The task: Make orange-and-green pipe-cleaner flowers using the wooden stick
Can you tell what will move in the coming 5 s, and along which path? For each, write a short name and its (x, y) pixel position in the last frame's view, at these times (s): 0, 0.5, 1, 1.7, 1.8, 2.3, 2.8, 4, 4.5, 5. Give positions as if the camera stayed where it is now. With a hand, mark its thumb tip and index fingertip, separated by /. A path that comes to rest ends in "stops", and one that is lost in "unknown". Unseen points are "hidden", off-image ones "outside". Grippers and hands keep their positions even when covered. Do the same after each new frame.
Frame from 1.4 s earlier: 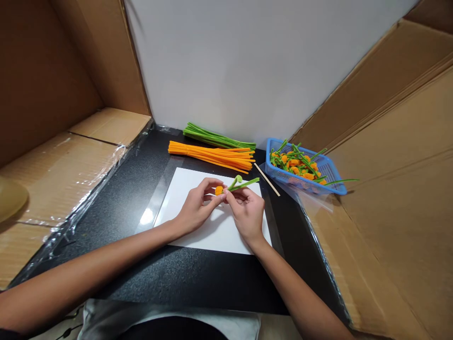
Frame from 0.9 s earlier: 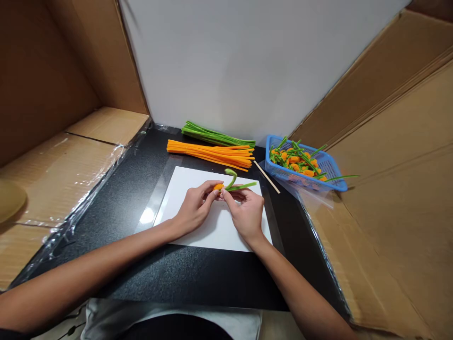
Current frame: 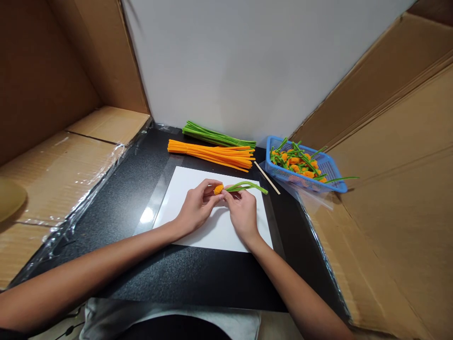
orange pipe-cleaner flower with green stem: (227, 189) (227, 190) (219, 198) (215, 200) (215, 204) (218, 197) (222, 192) (220, 187) stops
left hand: (224, 195)/(223, 185) (223, 196)/(222, 189) (218, 183)/(211, 200) (211, 178)/(204, 201) (214, 179)/(202, 201) (217, 182)/(211, 197) (221, 187)/(217, 193) (214, 192)/(216, 190) (222, 199)/(218, 193) (224, 201)/(218, 190)
right hand: (223, 189)/(222, 189) (222, 191)/(221, 190) (213, 197)/(212, 203) (213, 203)/(204, 207) (212, 205)/(202, 209) (216, 199)/(212, 202) (223, 191)/(219, 197) (242, 176)/(234, 179) (221, 190)/(222, 187) (227, 189)/(230, 181)

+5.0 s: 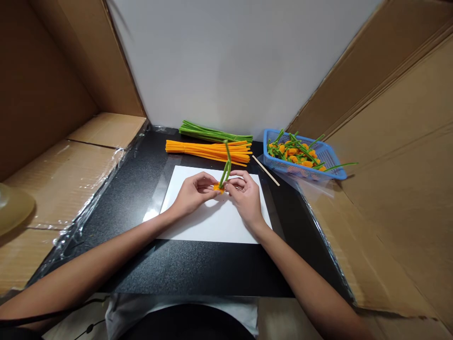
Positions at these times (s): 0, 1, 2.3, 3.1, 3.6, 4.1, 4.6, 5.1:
right hand: (225, 184)/(228, 176) (221, 187)/(218, 185) (222, 190)/(220, 189) (222, 188)/(218, 188) (223, 188)/(217, 189) (224, 185)/(219, 189) stops

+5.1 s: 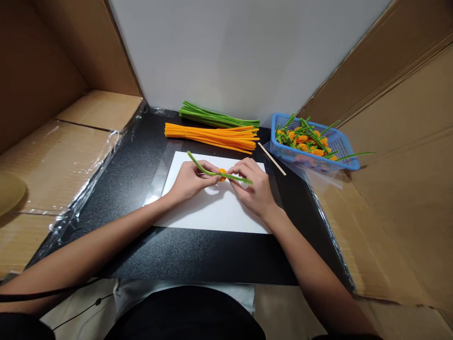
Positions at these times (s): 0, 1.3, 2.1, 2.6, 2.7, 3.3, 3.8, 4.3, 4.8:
left hand: (223, 179)/(219, 175) (226, 179)/(220, 176) (216, 166)/(201, 150) (217, 181)/(222, 182) (218, 181)/(220, 181) (223, 179)/(212, 175) (221, 176)/(219, 175) (218, 174)/(219, 176) (226, 175)/(223, 180)
right hand: (230, 175)/(226, 177) (225, 177)/(226, 173) (233, 168)/(232, 166) (227, 175)/(224, 175) (226, 176)/(222, 176) (220, 181)/(217, 176) (226, 174)/(225, 171) (224, 178)/(225, 176) (231, 182)/(223, 176)

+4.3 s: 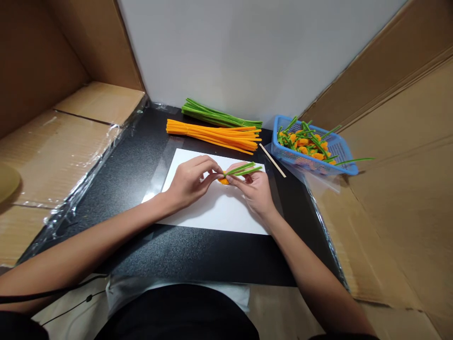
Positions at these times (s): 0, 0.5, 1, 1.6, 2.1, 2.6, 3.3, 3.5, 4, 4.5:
right hand: (226, 177)/(227, 175) (233, 181)/(226, 175) (231, 179)/(224, 175) (223, 177)/(220, 178) (230, 173)/(227, 157) (227, 175)/(224, 165) (228, 177)/(221, 168) (226, 176)/(221, 171) (228, 173)/(221, 170) (228, 174)/(218, 168)

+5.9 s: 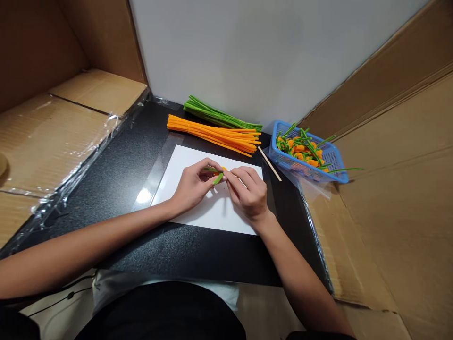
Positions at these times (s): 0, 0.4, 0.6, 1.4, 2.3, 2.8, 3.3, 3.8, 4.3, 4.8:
orange pipe-cleaner flower with green stem: (220, 175) (221, 175) (221, 172) (228, 180) (224, 172) (231, 172) (223, 174) (224, 174) (226, 173) (221, 176)
left hand: (227, 179)/(221, 172) (227, 178)/(220, 176) (223, 176)/(222, 175) (221, 177)/(224, 180) (226, 175)/(219, 171) (219, 172)/(226, 171) (217, 180)/(221, 179) (220, 178)/(218, 175) (222, 175)/(219, 177) (224, 172)/(219, 180)
right hand: (227, 180)/(217, 173) (229, 180)/(218, 173) (229, 179)/(220, 172) (223, 174)/(226, 185) (226, 176)/(225, 172) (230, 171)/(227, 165) (225, 177)/(220, 171) (225, 177)/(222, 172) (227, 174)/(225, 174) (225, 179)/(221, 177)

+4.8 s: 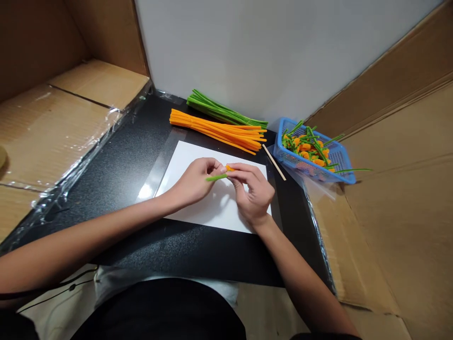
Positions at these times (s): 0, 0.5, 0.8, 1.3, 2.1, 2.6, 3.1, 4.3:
left hand: (229, 170)/(223, 178) (228, 169)/(221, 166) (226, 168)/(219, 163) (226, 174)/(220, 166) (233, 173)/(232, 169) (234, 176)/(232, 167) (233, 181)/(231, 169) (230, 179)/(226, 172)

